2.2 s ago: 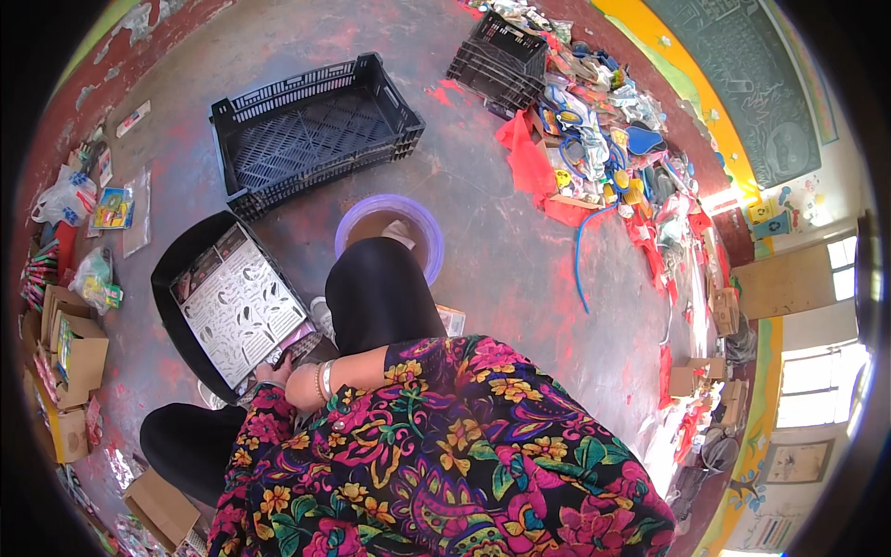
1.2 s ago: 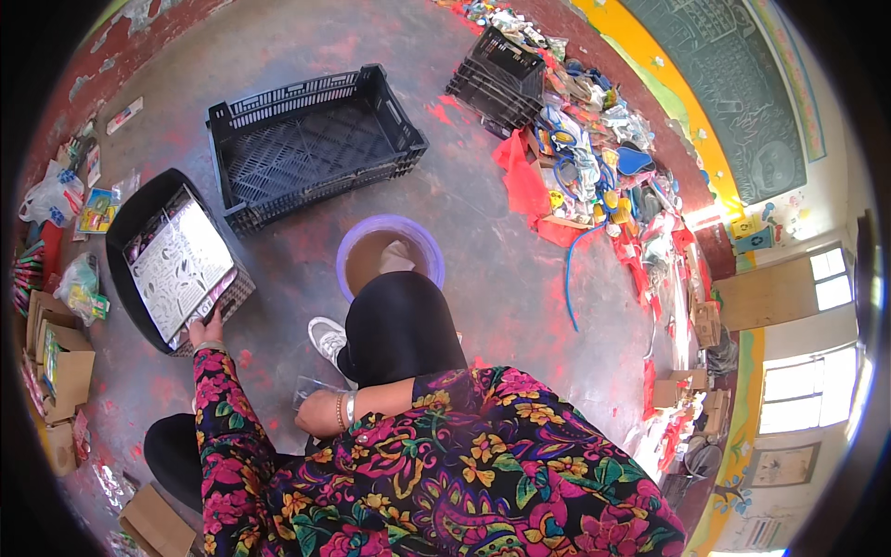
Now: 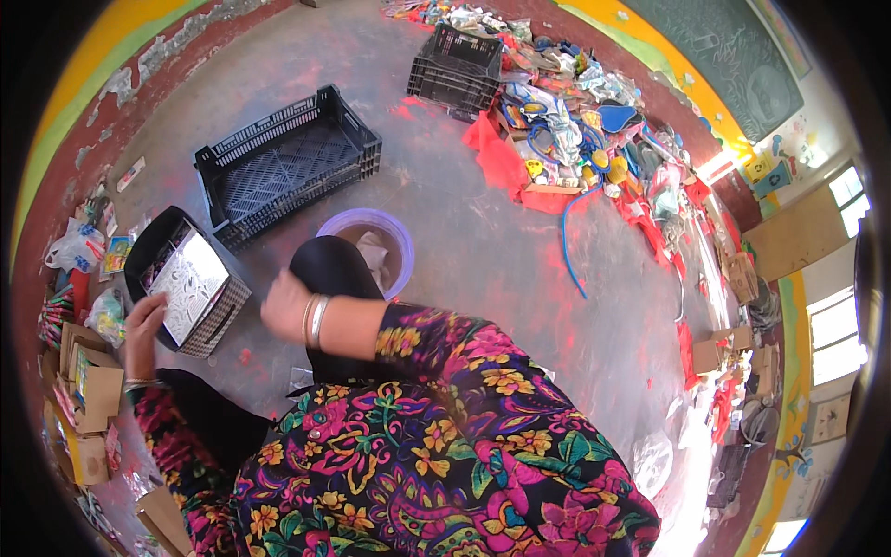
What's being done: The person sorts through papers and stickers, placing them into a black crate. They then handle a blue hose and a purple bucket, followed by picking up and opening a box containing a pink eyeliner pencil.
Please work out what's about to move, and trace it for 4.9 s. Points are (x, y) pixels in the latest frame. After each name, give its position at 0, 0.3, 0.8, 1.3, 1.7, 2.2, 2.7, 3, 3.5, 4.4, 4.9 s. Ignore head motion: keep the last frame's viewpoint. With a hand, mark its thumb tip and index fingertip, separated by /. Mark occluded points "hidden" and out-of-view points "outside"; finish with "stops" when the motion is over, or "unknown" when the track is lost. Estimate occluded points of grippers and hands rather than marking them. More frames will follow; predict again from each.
left hand: (157, 311)/(163, 301) (144, 367)/(157, 367) (146, 356)/(157, 360) (155, 349)/(161, 349) (152, 341)/(161, 354) (176, 347)/(180, 350) (168, 337)/(181, 348) (167, 337)/(179, 347) (143, 364)/(152, 360) (246, 298)/(235, 305) (295, 247)/(290, 251)
right hand: (282, 321)/(284, 316) (279, 261)/(287, 254) (285, 259)/(287, 254) (259, 258)/(266, 256) (254, 267)/(263, 260) (251, 297)/(255, 287) (291, 251)/(279, 256) (323, 258)/(311, 263) (428, 384)/(432, 381) (445, 418)/(451, 419) (459, 428)/(463, 429)

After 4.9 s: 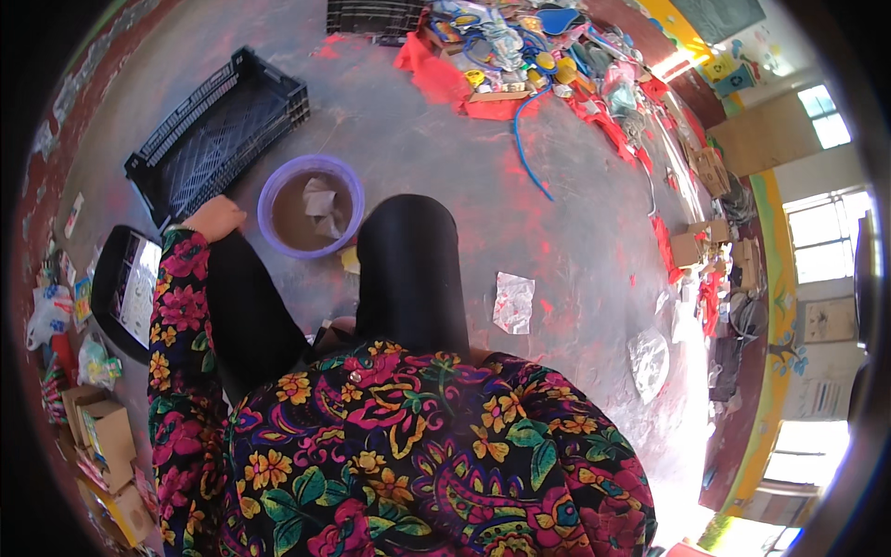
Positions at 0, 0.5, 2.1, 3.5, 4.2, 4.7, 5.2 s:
yellow foot pump with blue hose: (517, 125) (517, 125) (507, 113) (345, 127) (332, 145) (310, 121) (335, 94)
left hand: (239, 219)/(236, 225) (305, 194)/(290, 196) (307, 174)/(305, 170) (363, 141)/(370, 133) (313, 104)/(334, 120) (185, 97)/(203, 89) (211, 93)/(224, 89)
right hand: (449, 360)/(454, 360) (481, 310)/(482, 304) (472, 179)/(475, 179) (308, 182)/(314, 209) (405, 215)/(414, 204) (430, 198)/(438, 197) (451, 181)/(455, 184)

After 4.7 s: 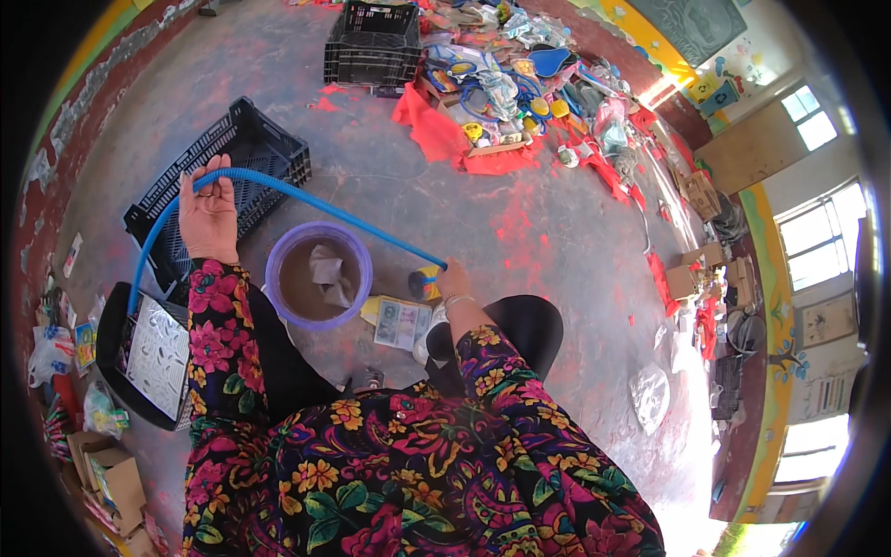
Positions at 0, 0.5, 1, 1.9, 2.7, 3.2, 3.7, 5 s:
yellow foot pump with blue hose: (320, 205) (345, 173) (285, 263) (274, 249) (274, 261) (291, 258) (332, 259) (326, 251)
left hand: (186, 177)/(205, 170) (214, 173)/(227, 169) (251, 185)/(259, 183) (285, 202)/(294, 208) (300, 206)/(307, 214) (305, 217)/(310, 223) (340, 223)/(338, 238) (340, 241)/(335, 253)
right hand: (439, 267)/(446, 265) (459, 251)/(462, 253) (417, 317)/(413, 314) (387, 297)/(400, 274) (404, 270)/(415, 253) (421, 292)/(437, 277) (499, 256)/(499, 252) (494, 283)/(492, 291)

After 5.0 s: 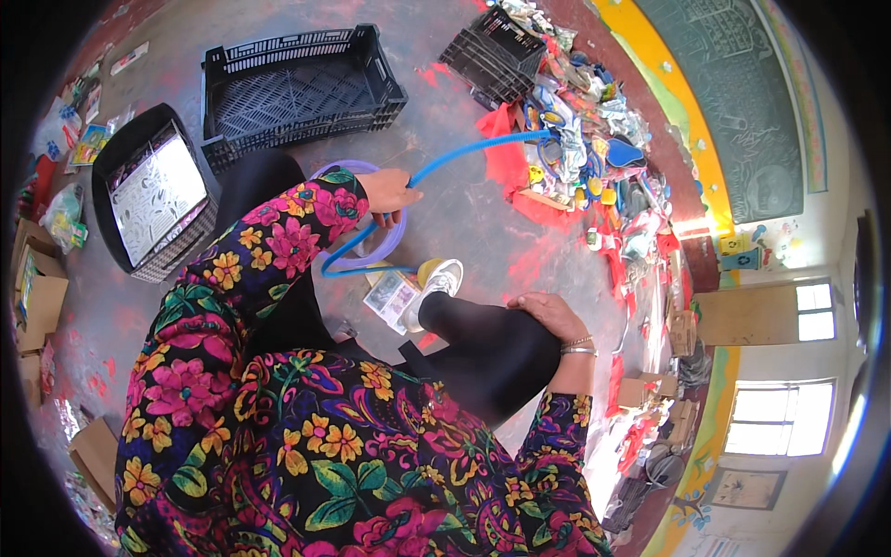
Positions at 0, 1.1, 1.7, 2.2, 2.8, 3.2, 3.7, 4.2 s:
yellow foot pump with blue hose: (397, 195) (387, 221) (382, 226) (398, 215) (425, 213) (425, 243) (422, 257) (404, 276)
left hand: (418, 194)/(401, 202) (422, 202)/(405, 208) (419, 205)/(403, 212) (431, 191)/(416, 202) (438, 159)/(440, 166) (440, 149)/(450, 141) (448, 190)/(455, 177) (452, 187)/(463, 186)
right hand: (522, 301)/(513, 308) (528, 300)/(517, 309) (516, 290)/(508, 295) (487, 275)/(484, 265) (407, 265)/(401, 263) (416, 288)/(416, 285) (411, 290)/(413, 286) (393, 278)/(391, 276)

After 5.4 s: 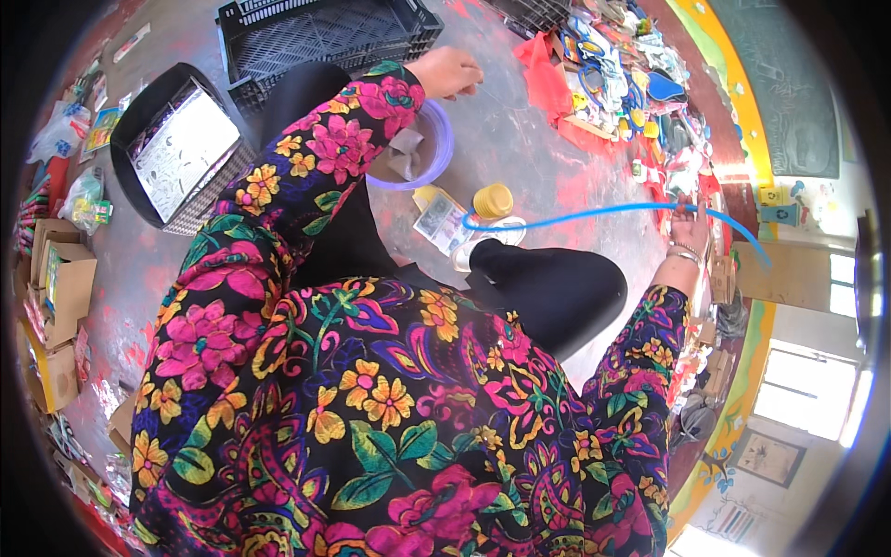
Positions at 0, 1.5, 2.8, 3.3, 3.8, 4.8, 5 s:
yellow foot pump with blue hose: (599, 212) (620, 279) (602, 296) (607, 296) (651, 209) (728, 254) (723, 268)
left hand: (481, 75)/(478, 81) (480, 115)/(477, 113) (461, 124)/(454, 123) (457, 133)/(453, 132) (461, 130)/(455, 128) (457, 127)/(448, 127) (453, 130)/(445, 128)
right hand: (701, 200)/(694, 195) (674, 312)/(671, 305) (661, 315)/(655, 311) (703, 288)/(694, 289) (767, 241)/(758, 237) (822, 245)/(813, 244) (826, 271)/(817, 271)

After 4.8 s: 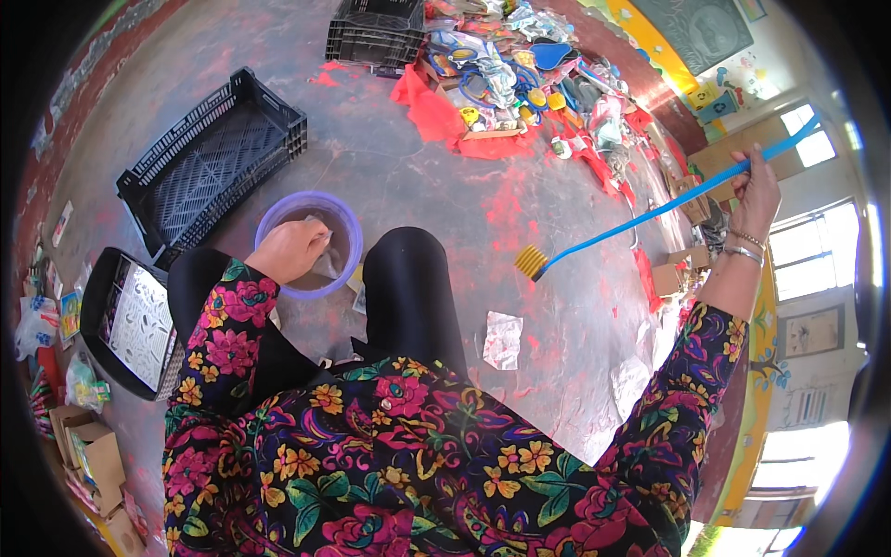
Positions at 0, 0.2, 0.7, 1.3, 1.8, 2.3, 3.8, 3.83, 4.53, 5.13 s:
yellow foot pump with blue hose: (654, 214) (654, 232) (636, 247) (601, 173) (585, 226) (572, 296) (577, 348) (577, 347) (569, 353) (552, 349)
left hand: (328, 237)/(324, 238) (328, 238)/(324, 238) (328, 241)/(326, 240) (337, 240)/(333, 237) (333, 244)/(334, 239) (338, 247)/(337, 240) (345, 248)/(343, 243) (346, 248)/(344, 242) (344, 252)/(346, 242) (332, 257)/(331, 250)
right hand: (760, 147)/(749, 151) (777, 172)/(766, 177) (758, 177)/(745, 182) (719, 114)/(703, 113) (718, 225)/(707, 224) (671, 323)/(678, 326) (617, 325)/(613, 327) stops

